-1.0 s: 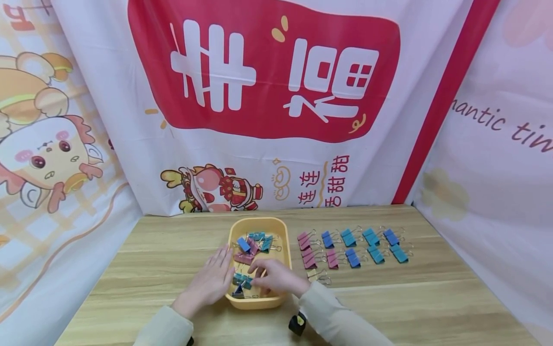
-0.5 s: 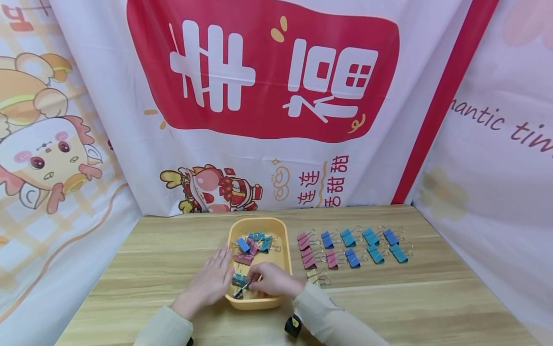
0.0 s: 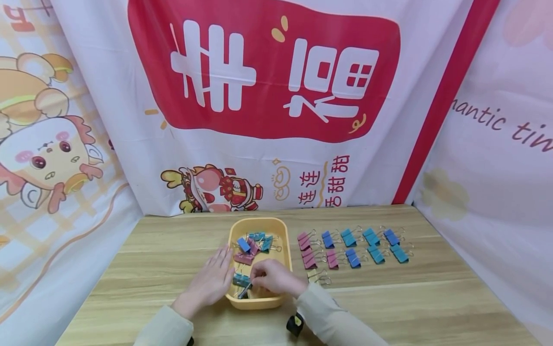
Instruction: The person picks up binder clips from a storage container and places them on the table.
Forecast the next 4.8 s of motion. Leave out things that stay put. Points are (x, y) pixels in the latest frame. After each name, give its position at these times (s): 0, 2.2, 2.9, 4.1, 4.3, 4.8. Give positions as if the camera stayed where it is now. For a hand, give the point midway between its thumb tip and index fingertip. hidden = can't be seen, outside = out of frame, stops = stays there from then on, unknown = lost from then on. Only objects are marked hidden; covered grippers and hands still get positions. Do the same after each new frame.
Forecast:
blue binder clip: (243, 293) (306, 254) (326, 259) (338, 277) stops
right hand: (248, 282) (313, 248) (332, 254) (344, 272) stops

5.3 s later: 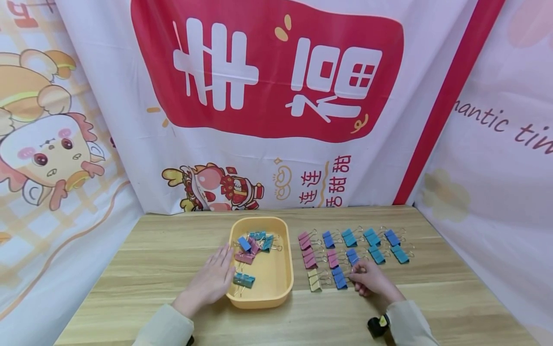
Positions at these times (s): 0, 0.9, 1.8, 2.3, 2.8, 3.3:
right hand: (346, 275) (317, 236) (250, 264) (238, 278) (236, 285) (243, 283)

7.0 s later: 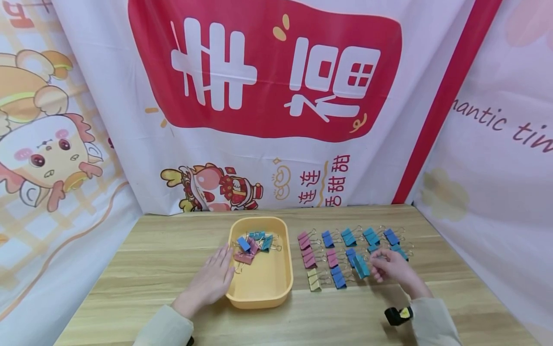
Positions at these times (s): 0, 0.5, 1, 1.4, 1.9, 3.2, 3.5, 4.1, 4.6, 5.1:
teal binder clip: (360, 266) (362, 276) stops
right hand: (365, 259) (365, 266) (366, 270) (368, 271) (368, 272) (318, 215) (296, 211) (251, 229) (239, 251) (236, 258)

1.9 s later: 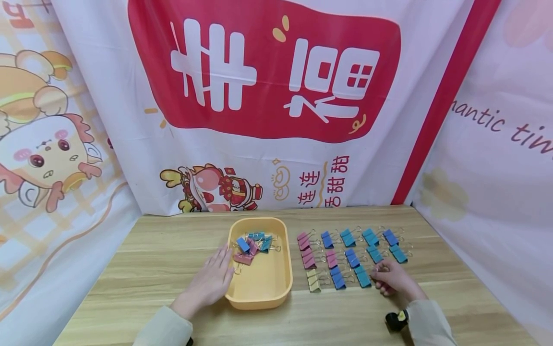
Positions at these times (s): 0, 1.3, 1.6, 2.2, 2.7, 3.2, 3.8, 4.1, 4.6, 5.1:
pink binder clip: (243, 259) (243, 259) (243, 259) (243, 259) (243, 259) (245, 260) (247, 262) (246, 259) (261, 244) (283, 232)
right hand: (368, 273) (317, 215) (295, 212) (250, 229) (238, 252) (236, 259) (241, 256) (248, 248) (265, 233) (291, 221)

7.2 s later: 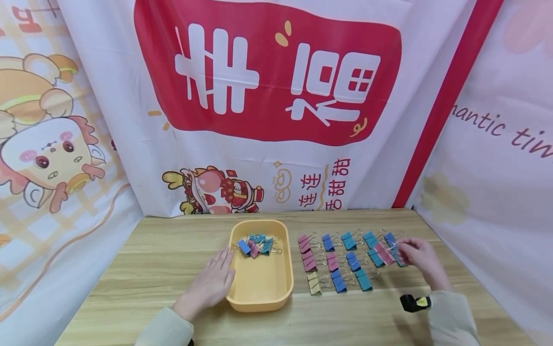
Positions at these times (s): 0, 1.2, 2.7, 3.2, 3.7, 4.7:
pink binder clip: (384, 254) (388, 277) stops
right hand: (391, 244) (395, 275) (379, 233) (340, 214) (301, 212) (248, 226)

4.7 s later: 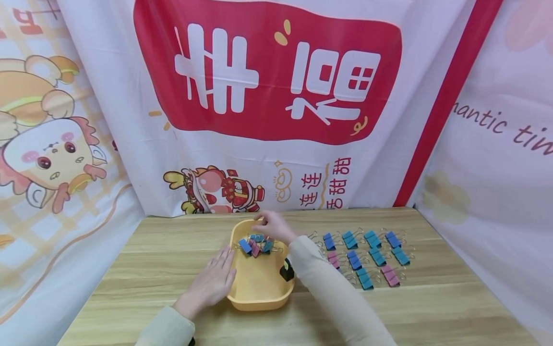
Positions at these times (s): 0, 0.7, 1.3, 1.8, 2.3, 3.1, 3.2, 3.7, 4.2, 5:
blue binder clip: (245, 246) (246, 247) (246, 252) (254, 240) (274, 232) (315, 228) (317, 227) (332, 225) (354, 225) (393, 239)
right hand: (249, 225) (243, 239) (247, 243) (257, 232) (278, 221) (318, 215) (321, 214) (338, 213) (361, 211) (398, 224)

